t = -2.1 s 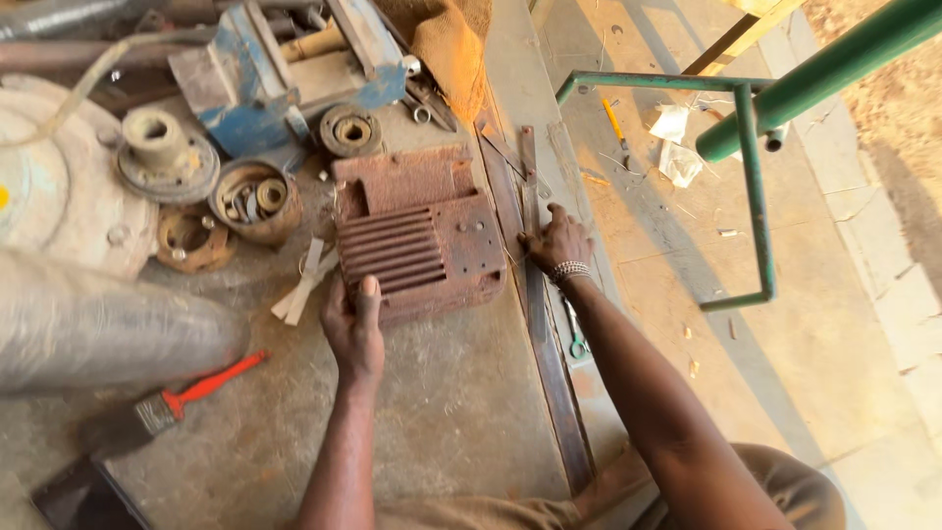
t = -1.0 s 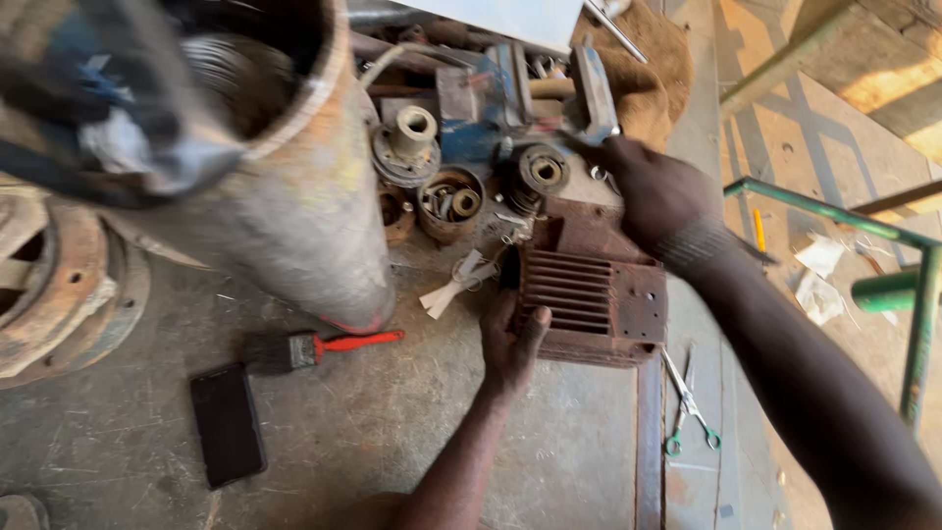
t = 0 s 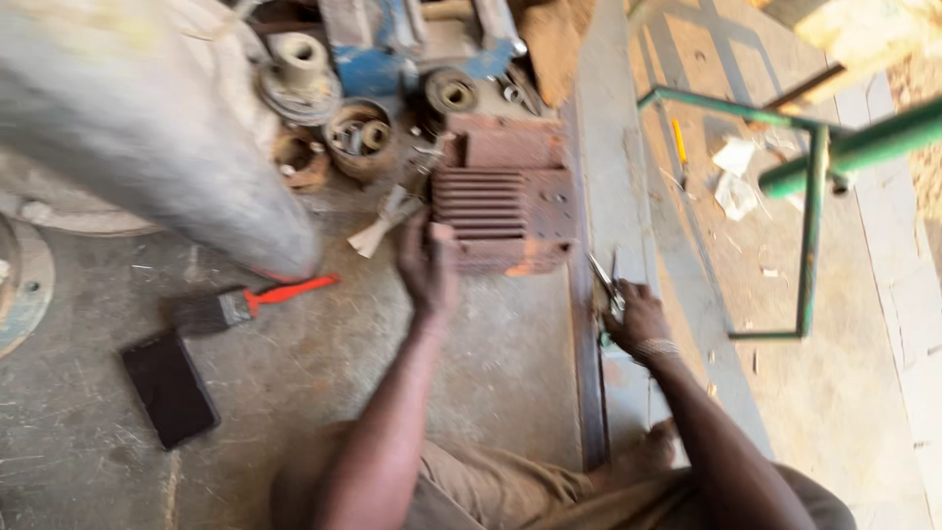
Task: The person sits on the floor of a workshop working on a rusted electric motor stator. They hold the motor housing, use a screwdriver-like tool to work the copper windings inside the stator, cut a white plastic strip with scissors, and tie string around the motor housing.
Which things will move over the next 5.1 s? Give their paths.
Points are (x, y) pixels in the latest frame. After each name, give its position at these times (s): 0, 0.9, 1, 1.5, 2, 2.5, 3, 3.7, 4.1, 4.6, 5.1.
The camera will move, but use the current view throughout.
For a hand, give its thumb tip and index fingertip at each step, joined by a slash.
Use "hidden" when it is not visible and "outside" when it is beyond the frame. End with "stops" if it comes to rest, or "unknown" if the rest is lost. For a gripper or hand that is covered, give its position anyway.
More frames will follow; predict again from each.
rusty finned motor housing: (502, 196) (502, 196) (502, 196) (502, 196) (499, 199) (513, 250) (540, 281) (545, 237) (541, 236) (535, 218) (530, 206)
green-handled scissors: (609, 291) (387, 371) (330, 348) (270, 295) stops
white string: hidden hidden hidden hidden hidden hidden (437, 244) (448, 255) (429, 216) (263, 326) (277, 316)
bunch of white plastic strips: (383, 224) (383, 224) (383, 224) (383, 224) (383, 224) (383, 224) (383, 224) (383, 224) (357, 235) hidden hidden
left hand: (441, 223)/(435, 219) (368, 326)/(364, 331) (319, 312)/(312, 313) (259, 265)/(245, 259) (448, 243)/(409, 218) (488, 292)/(451, 280) (523, 340)/(489, 333) (490, 212)/(450, 132) (420, 203)/(435, 203) (98, 482)/(113, 448) (106, 418)/(104, 431)
right hand: (600, 309)/(617, 274) (553, 316)/(535, 282) (553, 319)/(536, 287) (565, 303)/(564, 261) (545, 197)/(575, 166) (561, 251)/(588, 215) (595, 271)/(608, 236) (604, 190)/(599, 174) (599, 181)/(591, 168) (585, 161)/(578, 154) (561, 133)/(558, 137)

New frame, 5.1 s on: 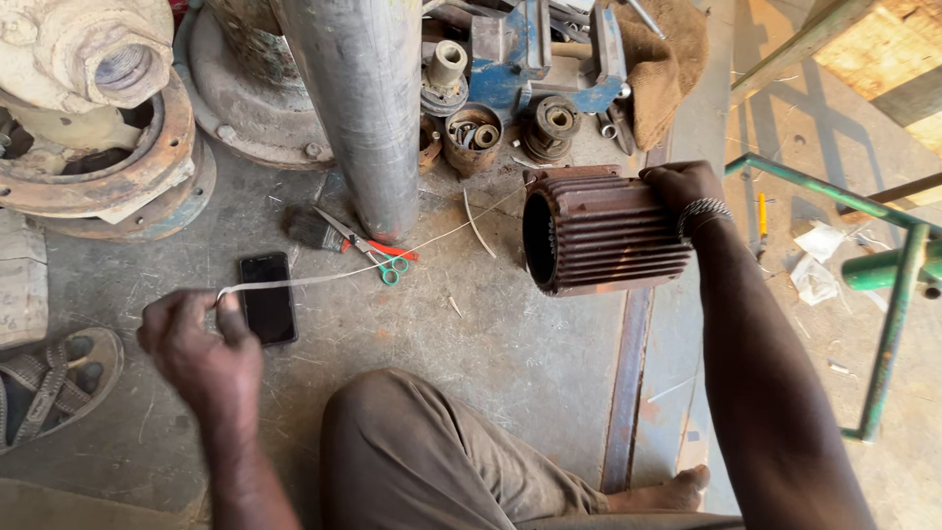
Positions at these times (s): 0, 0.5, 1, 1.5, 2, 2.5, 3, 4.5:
rusty finned motor housing: (606, 231) (601, 208) (584, 196) (584, 196) (584, 196) (584, 196) (584, 196) (609, 188)
white string: (368, 268) (330, 246) (357, 248) (482, 279) (451, 274) (418, 294) (393, 246) (428, 245)
single white plastic strip: (475, 224) (475, 224) (475, 224) (471, 219) (448, 248) (436, 196) stops
left hand: (228, 305)/(223, 315) (170, 307)/(196, 310) (264, 302)/(272, 294) (472, 326)/(466, 322) (448, 359)/(443, 361) (403, 292)/(394, 276) (319, 275)/(314, 276) (351, 267)/(308, 275)
right hand: (652, 172)/(647, 176) (624, 145)/(635, 154) (606, 150)/(625, 117) (468, 273)/(477, 241) (461, 302)/(462, 272) (484, 324)/(464, 299) (597, 169)/(653, 148) (613, 164)/(655, 110)

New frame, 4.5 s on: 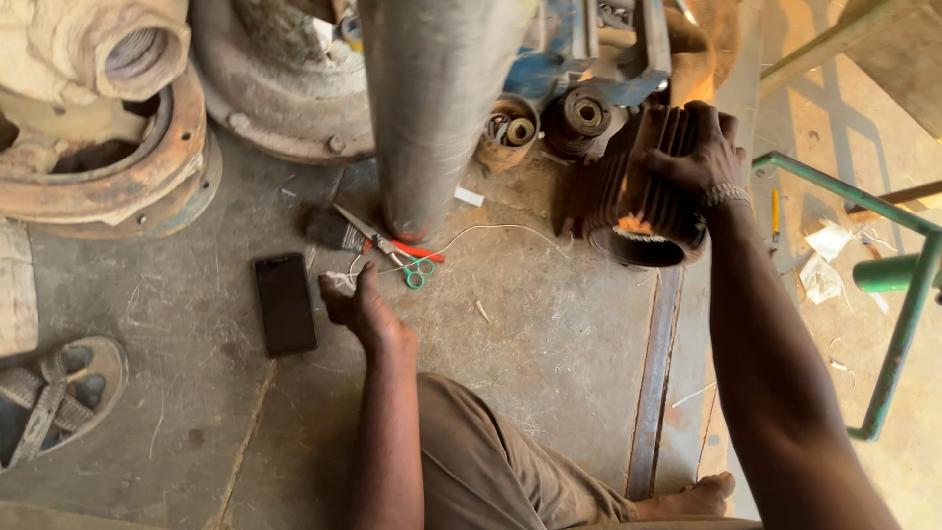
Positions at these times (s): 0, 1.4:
white string: (449, 243) (408, 250)
left hand: (371, 267)/(321, 274) (348, 368)/(309, 355)
right hand: (647, 163)/(693, 107) (643, 432)/(635, 370)

